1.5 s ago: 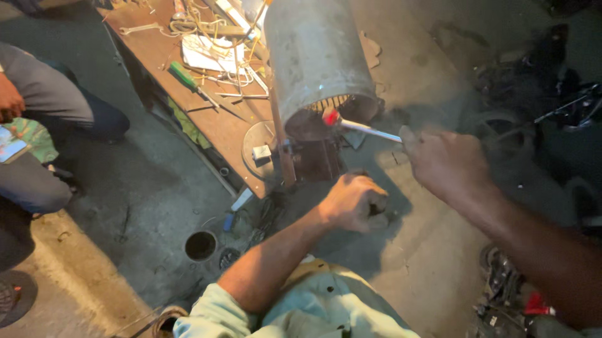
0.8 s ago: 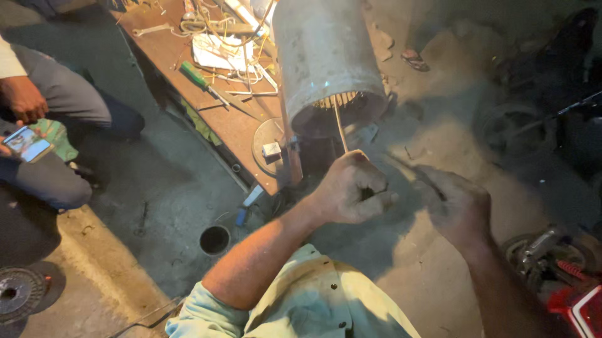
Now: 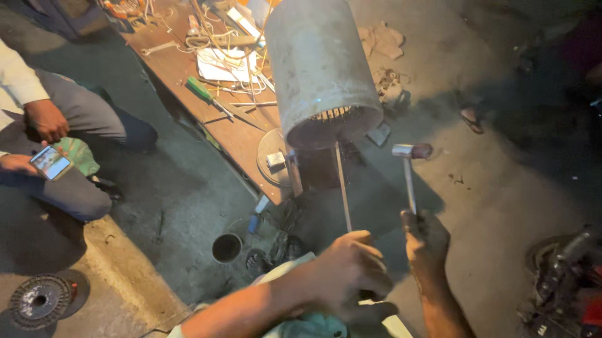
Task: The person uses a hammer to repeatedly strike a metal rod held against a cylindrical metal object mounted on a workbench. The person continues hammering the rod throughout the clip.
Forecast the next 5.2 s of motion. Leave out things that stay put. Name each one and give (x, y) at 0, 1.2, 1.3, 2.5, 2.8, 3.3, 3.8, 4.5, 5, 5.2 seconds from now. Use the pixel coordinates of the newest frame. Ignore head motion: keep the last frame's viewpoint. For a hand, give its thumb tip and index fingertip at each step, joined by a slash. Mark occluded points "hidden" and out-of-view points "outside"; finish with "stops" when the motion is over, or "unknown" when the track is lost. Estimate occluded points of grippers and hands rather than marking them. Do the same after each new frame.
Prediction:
small hammer with red tip: (410, 182) (349, 117) (350, 112) (382, 173) (391, 198) (372, 170) (383, 158) (350, 166) (354, 154) (317, 150)
thin flat metal rod: (343, 192) (290, 211) (282, 218) (261, 207) (258, 205) (284, 221) (291, 211) (325, 164) (305, 172) (314, 177)
gray cylindrical motor housing: (322, 73) (307, 66) (304, 64) (313, 81) (315, 85) (321, 84) (307, 77) (321, 84) stops
left hand: (384, 309)/(358, 294) (255, 321)/(258, 299) outside/(248, 313) (264, 149)/(247, 134) (301, 192)/(277, 164) (342, 225)/(328, 173) (351, 210)/(337, 194) (382, 246)/(375, 235) (376, 252)/(352, 246) (381, 254)/(361, 242)
right hand: (408, 211)/(409, 225) (318, 154)/(334, 136) (319, 153)/(340, 136) (374, 195)/(378, 208) (382, 222)/(383, 237) (351, 202)/(356, 207) (369, 186)/(365, 190) (357, 196)/(351, 198) (361, 182)/(351, 183) (339, 172)/(337, 172)

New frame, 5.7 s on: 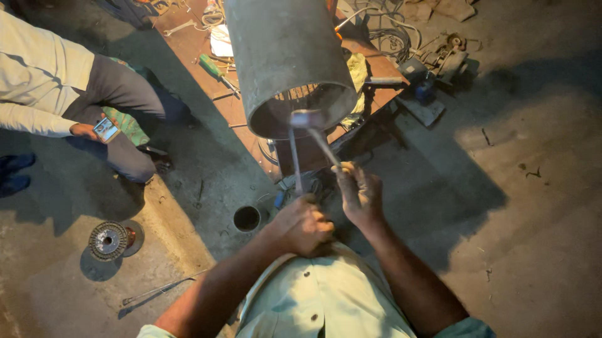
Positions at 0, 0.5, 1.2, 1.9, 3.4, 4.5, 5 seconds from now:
small hammer with red tip: (323, 145) (357, 142) (354, 144) (349, 143) (337, 125) (359, 135) (305, 138)
thin flat metal rod: (296, 167) (309, 151) (305, 149) (311, 149) (298, 152) (300, 156) (293, 157)
left hand: (339, 251)/(326, 237) (371, 262)/(356, 241) (361, 260)/(335, 239) (349, 270)/(326, 250) (351, 249)/(319, 242) (360, 242)/(325, 240) (347, 243)/(319, 238)
right hand: (340, 170)/(337, 170) (364, 173)/(355, 174) (363, 176)/(355, 173) (356, 172)/(349, 172) (350, 151)/(350, 148) (361, 146)/(357, 135) (336, 163)/(339, 149)

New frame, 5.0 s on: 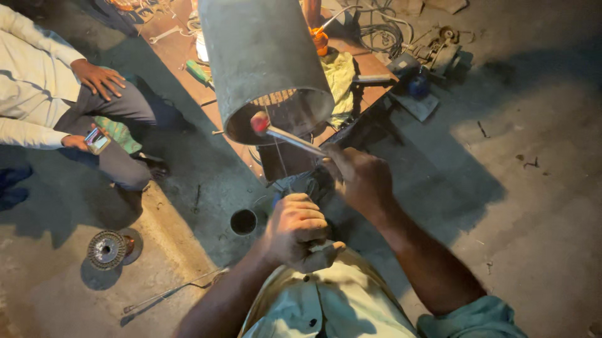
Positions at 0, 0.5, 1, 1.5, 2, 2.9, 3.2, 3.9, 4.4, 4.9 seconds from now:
small hammer with red tip: (294, 141) (320, 136) (339, 141) (343, 154) (352, 158) (357, 168) (349, 167) (353, 170) (357, 168) (325, 147)
thin flat metal rod: (281, 161) (278, 159) (267, 148) (279, 152) (274, 162) (267, 162) (265, 124) (285, 140) (281, 146) (279, 152)
left hand: (338, 245)/(310, 242) (330, 249)/(300, 242) (277, 219)/(278, 224) (328, 224)/(316, 220) (325, 229)/(319, 221) (309, 224)/(306, 215) (307, 201)/(294, 192) (325, 229)/(320, 209) (312, 244)/(305, 233) (321, 238)/(308, 229)
right hand: (327, 164)/(330, 150) (339, 153)/(340, 136) (355, 171)/(354, 159) (357, 181)/(356, 174) (362, 185)/(359, 179) (369, 196)/(364, 190) (361, 195)/(357, 191) (364, 202)/(357, 196) (368, 199)/(361, 194) (337, 183)/(329, 177)

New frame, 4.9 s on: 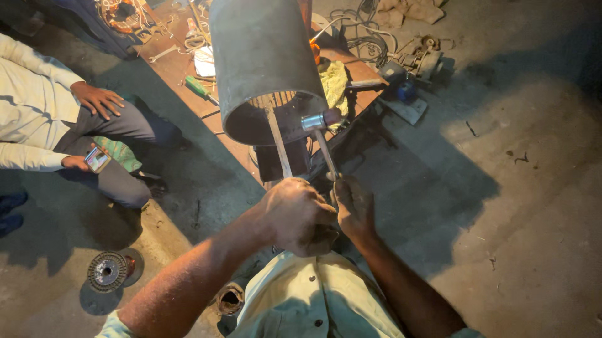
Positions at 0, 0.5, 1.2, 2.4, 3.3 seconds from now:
small hammer with red tip: (325, 150) (332, 148) (326, 154) (342, 156) (323, 152)
left hand: (330, 237)/(316, 229) (333, 242)/(329, 226) (331, 244)/(325, 234) (354, 265)/(330, 266) (333, 217)/(322, 213)
right hand: (340, 184)/(330, 179) (336, 181)/(328, 180) (338, 183)/(330, 183) (349, 186)/(346, 180) (331, 180)/(331, 185)

